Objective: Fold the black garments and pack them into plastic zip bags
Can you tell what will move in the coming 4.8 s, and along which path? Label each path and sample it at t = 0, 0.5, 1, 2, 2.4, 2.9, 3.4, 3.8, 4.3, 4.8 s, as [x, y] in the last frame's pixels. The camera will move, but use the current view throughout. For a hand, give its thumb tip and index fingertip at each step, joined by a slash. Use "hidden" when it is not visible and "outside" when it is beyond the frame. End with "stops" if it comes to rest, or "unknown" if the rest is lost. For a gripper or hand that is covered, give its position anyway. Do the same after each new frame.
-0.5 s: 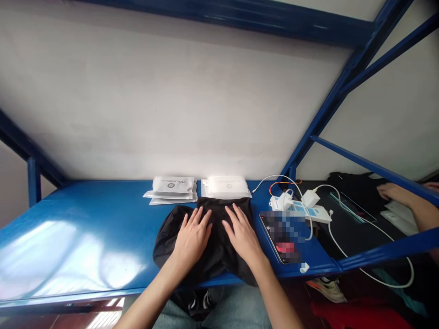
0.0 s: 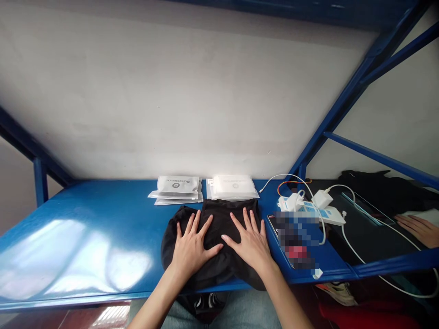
frosted zip bag with round logo: [178, 185] [178, 185] [178, 185] [178, 184] [179, 184] [186, 182] [190, 183] [189, 183] [188, 182] [186, 187]
left hand: [219, 245]/[213, 216] [224, 218]/[225, 204] [222, 219]/[222, 201] [194, 200]/[195, 198] [193, 199]/[193, 199] [176, 190]/[177, 189] [172, 190]/[170, 190] [183, 193]/[185, 193] [188, 192]/[190, 192] [169, 185]/[162, 181]
right hand: [224, 237]/[231, 213] [235, 217]/[233, 206] [228, 221]/[232, 205] [200, 199]/[197, 199] [200, 198]/[198, 199] [210, 191]/[207, 193] [215, 191]/[212, 192] [212, 193]/[202, 188] [190, 195]/[185, 187] [191, 196]/[177, 189]

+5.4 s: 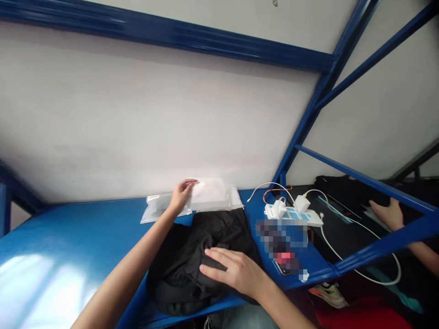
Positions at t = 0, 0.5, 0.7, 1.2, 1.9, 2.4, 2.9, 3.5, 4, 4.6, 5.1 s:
frosted zip bag with round logo: [208, 194] [219, 198] stops
black garment: [214, 265] [215, 255] [215, 251] [234, 259] [207, 247] [204, 252] [205, 260] [213, 273] [218, 252] [204, 255] [204, 255]
left hand: [196, 184]/[197, 183] [205, 232]/[212, 221] [210, 268]/[215, 244] [226, 265]/[234, 235] [195, 243]/[191, 235] [184, 256]/[179, 235] [162, 258]/[143, 241] [179, 286]/[182, 290] [200, 232]/[207, 226] [210, 242]/[210, 226] [207, 244]/[203, 226]
right hand: [217, 268]/[200, 268] [231, 268]/[210, 270] [243, 250]/[215, 259] [247, 263]/[243, 244] [231, 249]/[230, 236] [242, 249]/[238, 243] [249, 247]/[246, 233] [254, 280]/[251, 280] [250, 236]/[237, 227] [217, 245]/[217, 225] [222, 247]/[223, 226]

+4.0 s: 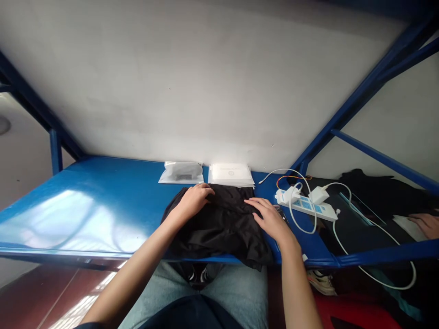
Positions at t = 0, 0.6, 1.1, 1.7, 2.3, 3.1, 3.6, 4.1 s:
frosted zip bag with white label: [182, 173] [182, 173] [182, 173] [175, 171] [180, 170] [192, 168] stops
black garment: [223, 218] [210, 218] stops
black garment: [183, 171] [183, 171] [183, 171] [183, 171] [183, 171] [193, 172] [193, 176] [193, 171]
left hand: [208, 199]/[216, 195] [217, 209]/[219, 196] [213, 211]/[212, 196] [197, 182]/[199, 179] [199, 182]/[199, 180] [178, 173]/[177, 170] [188, 172]/[189, 173] [189, 172]/[192, 169]
right hand: [256, 212]/[244, 201] [223, 213]/[225, 197] [226, 216]/[230, 199] [215, 187]/[212, 186] [203, 181]/[201, 180] [212, 175]/[210, 177] [200, 182]/[190, 176] [179, 177]/[181, 171]

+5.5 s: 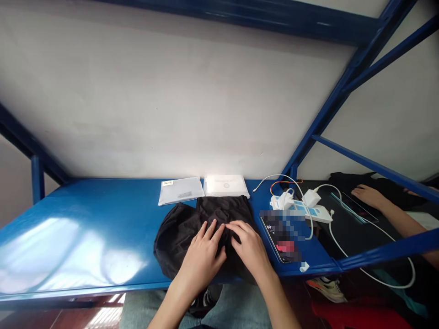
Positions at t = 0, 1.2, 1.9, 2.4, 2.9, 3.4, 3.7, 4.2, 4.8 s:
black garment: [225, 239] [237, 239] [210, 226] [216, 233] [221, 240] [221, 220] [222, 227] [212, 233] [212, 233]
left hand: [222, 249]/[226, 225] [232, 244]/[234, 223] [187, 240]/[189, 222] [186, 231]/[184, 228] [196, 242]/[204, 225] [205, 212]/[212, 203] [204, 199]/[209, 192] [207, 243]/[209, 220] [194, 243]/[196, 222]
right hand: [236, 236]/[224, 224] [246, 235]/[242, 229] [252, 232]/[244, 224] [255, 239]/[248, 233] [262, 259]/[252, 250] [246, 220]/[236, 211] [241, 198]/[235, 188] [216, 250]/[220, 218] [220, 258]/[225, 225]

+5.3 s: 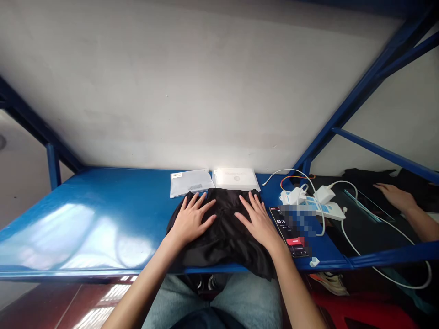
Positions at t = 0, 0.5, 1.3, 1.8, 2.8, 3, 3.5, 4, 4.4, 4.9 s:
black garment: [223, 227] [223, 227] [229, 218] [227, 220] [224, 235] [227, 233] [227, 233] [222, 241] [225, 230] [212, 228]
left hand: [214, 218]/[215, 201] [212, 220]/[213, 201] [209, 192]/[210, 190] [204, 202]/[207, 204] [181, 238]/[188, 234] [206, 204]/[212, 193] [195, 238]/[205, 228] [176, 249]/[182, 248] [186, 217]/[186, 221] [189, 215]/[188, 214]
right hand: [237, 216]/[240, 198] [245, 214]/[243, 201] [258, 197]/[257, 193] [264, 215]/[258, 219] [271, 275]/[261, 257] [261, 232]/[254, 219] [263, 248]/[255, 229] [273, 271]/[261, 257] [268, 226]/[265, 225] [235, 228]/[232, 224]

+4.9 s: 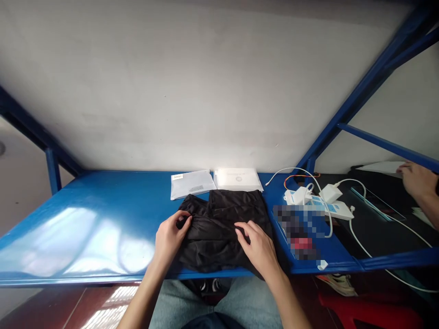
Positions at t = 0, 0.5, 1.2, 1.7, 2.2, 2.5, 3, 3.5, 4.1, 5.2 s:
frosted zip bag with white label: [192, 184] [192, 184] [192, 184] [192, 184] [192, 184] [192, 184] [192, 184] [192, 184] [192, 182] [223, 190]
black garment: [214, 230] [182, 231] [202, 214] [229, 221] [231, 212] [246, 219] [237, 223] [252, 218] [242, 224] [241, 231]
left hand: [191, 217]/[190, 217] [165, 220]/[167, 213] [170, 219]/[172, 214] [170, 218]/[172, 215] [165, 220]/[172, 215] [164, 219]/[171, 213] [216, 214]/[212, 222] [258, 221]/[248, 220] [204, 192]/[204, 192] [219, 204]/[219, 205]
right hand: [239, 230]/[235, 226] [189, 229]/[185, 220] [209, 216]/[207, 217] [234, 222]/[229, 212] [223, 219]/[218, 203] [266, 218]/[257, 203] [250, 228]/[246, 212] [262, 222]/[259, 207] [248, 213]/[249, 200] [242, 225]/[239, 211]

